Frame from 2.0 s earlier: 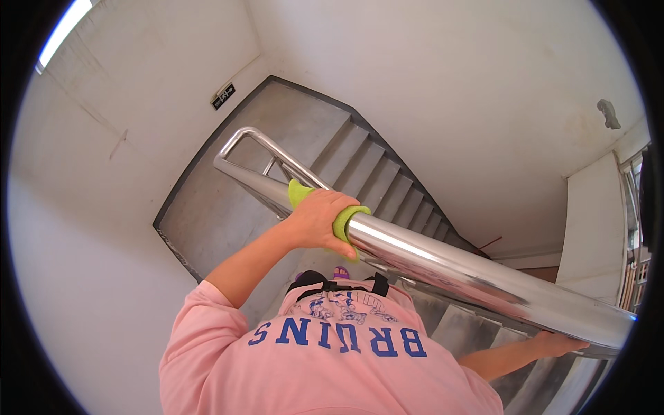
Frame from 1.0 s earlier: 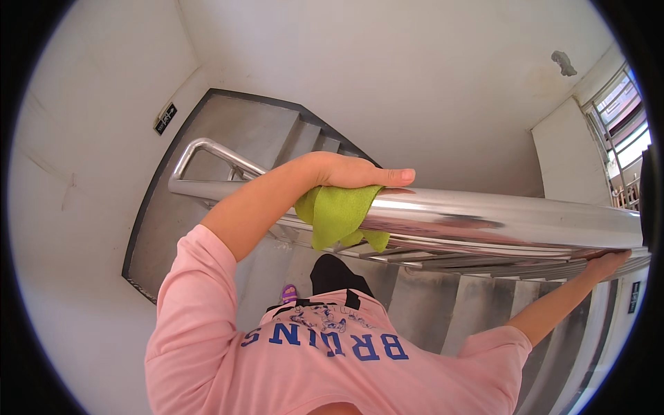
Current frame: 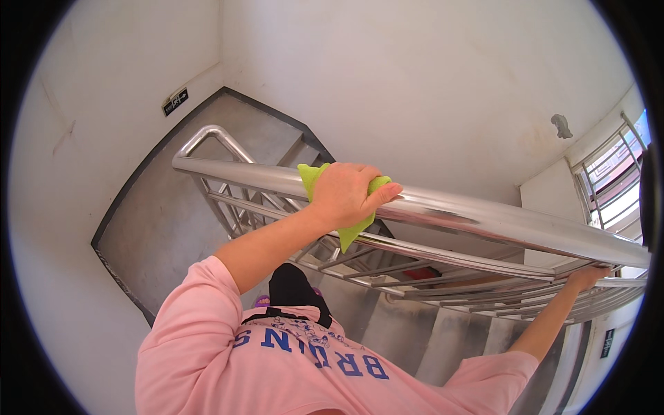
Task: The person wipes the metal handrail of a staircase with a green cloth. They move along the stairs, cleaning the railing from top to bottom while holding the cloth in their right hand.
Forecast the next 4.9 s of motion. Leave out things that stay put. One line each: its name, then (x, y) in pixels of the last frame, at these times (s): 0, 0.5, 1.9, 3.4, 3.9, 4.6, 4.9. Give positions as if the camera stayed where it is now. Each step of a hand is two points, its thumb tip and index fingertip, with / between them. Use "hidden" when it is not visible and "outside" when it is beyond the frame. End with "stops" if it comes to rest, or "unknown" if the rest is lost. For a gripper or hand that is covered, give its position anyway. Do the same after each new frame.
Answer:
green cloth: (344, 202) (299, 200) (286, 195) (248, 187) (266, 200) (237, 195) (216, 181)
left hand: (395, 188)/(373, 183) (326, 169)/(319, 176) (308, 177)/(308, 165) (265, 170)/(242, 174) (261, 174)/(263, 179) (222, 169)/(227, 173) (227, 163)/(217, 166)

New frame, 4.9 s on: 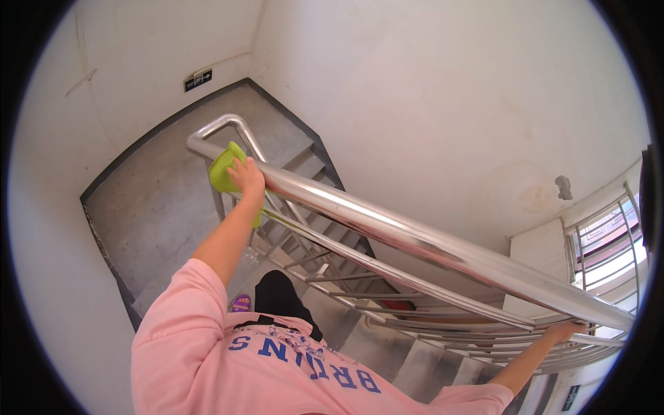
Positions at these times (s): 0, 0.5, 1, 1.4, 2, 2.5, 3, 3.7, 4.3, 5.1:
green cloth: (230, 173) (269, 180) (284, 184) (256, 179) (236, 172) (236, 176) (247, 179) (236, 174) (225, 170) (232, 172)
left hand: (247, 158)/(234, 158) (322, 172)/(319, 184) (340, 181)/(327, 197) (297, 162)/(294, 178) (267, 146)/(268, 167) (256, 157)/(252, 148) (258, 152)/(231, 170) (248, 153)/(244, 158) (233, 151)/(230, 156) (252, 162)/(218, 166)

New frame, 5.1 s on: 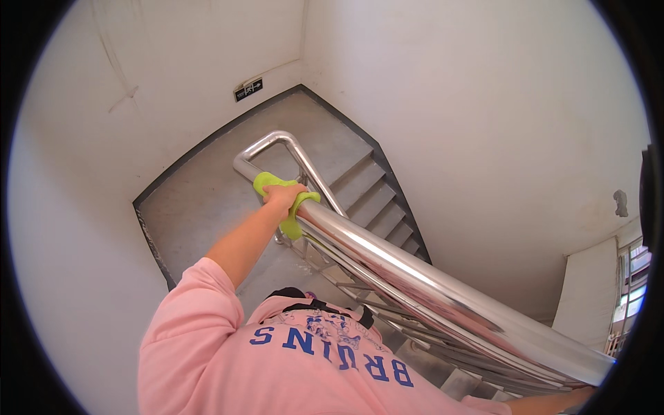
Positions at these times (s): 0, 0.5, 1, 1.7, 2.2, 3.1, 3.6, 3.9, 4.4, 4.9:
green cloth: (281, 197) (285, 200) (269, 190) (252, 183) (246, 179) (256, 179) (254, 175) (252, 171) (253, 162) (249, 164)
left hand: (302, 188)/(267, 190) (296, 187)/(299, 191) (277, 178)/(280, 182) (263, 171)/(263, 176) (259, 167)/(256, 171) (268, 166)/(244, 170) (262, 162)/(238, 165) (256, 160)/(246, 161) (255, 161)/(248, 153) (248, 154)/(252, 156)

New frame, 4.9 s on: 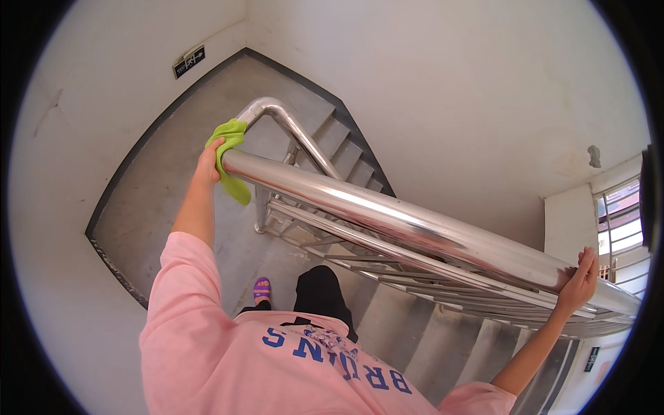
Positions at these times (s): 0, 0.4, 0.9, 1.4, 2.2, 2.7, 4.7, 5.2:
green cloth: (227, 151) (231, 158) (244, 172) (254, 186) (256, 195) (256, 187) (284, 213) (291, 212)
left hand: (224, 137)/(230, 139) (228, 142)/(235, 143) (250, 174)/(258, 169) (274, 190)/(269, 185) (273, 195)/(261, 184) (271, 186)/(265, 176) (298, 224)/(298, 204) (302, 219)/(300, 211)

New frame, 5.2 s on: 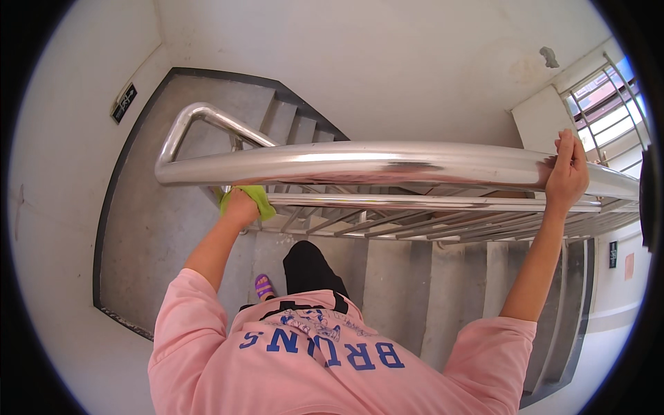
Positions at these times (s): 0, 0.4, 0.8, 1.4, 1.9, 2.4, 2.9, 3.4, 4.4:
green cloth: (249, 201) (276, 203) (303, 206) (244, 199) (243, 194) (278, 197) (385, 198) (365, 200) (296, 202)
left hand: (262, 204)/(258, 197) (304, 207)/(300, 199) (341, 208)/(337, 200) (253, 206)/(251, 200) (254, 203)/(249, 197) (293, 207)/(291, 198) (399, 212)/(399, 204) (379, 212)/(383, 201) (316, 212)/(316, 198)
right hand: (568, 132)/(562, 132) (567, 132)/(561, 130) (567, 131)/(561, 130) (566, 133)/(560, 137) (560, 131)/(553, 145) (555, 131)/(548, 146) (557, 130)/(551, 145) (556, 131)/(552, 140) (595, 188)/(590, 173)

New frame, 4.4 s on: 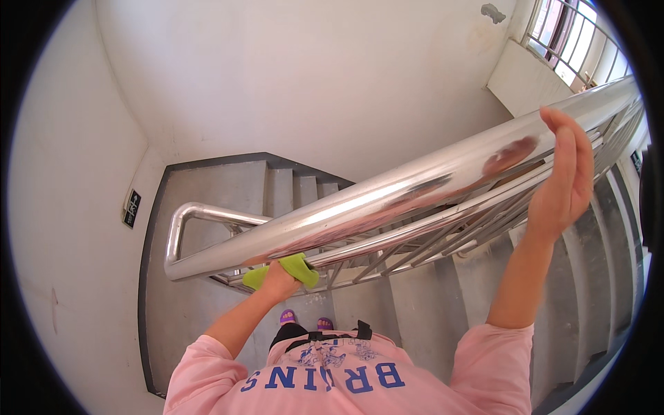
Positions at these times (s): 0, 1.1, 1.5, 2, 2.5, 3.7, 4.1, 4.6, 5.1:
green cloth: (286, 271) (382, 263) (406, 307) (430, 280) (408, 229) (446, 215) (451, 214) (514, 185) (557, 162)
left hand: (308, 274)/(305, 262) (378, 275)/(384, 257) (415, 308)/(427, 292) (391, 254)/(402, 183) (383, 222)/(399, 142) (380, 225)/(395, 149) (377, 232)/(390, 157) stops
right hand: (564, 138)/(551, 119) (411, 263)/(389, 253) (407, 285)/(386, 273) (428, 277)/(415, 256) (381, 220)/(395, 207) (426, 203)/(440, 192) (430, 204)/(442, 193) (503, 170)/(513, 164) (552, 145)/(558, 143)

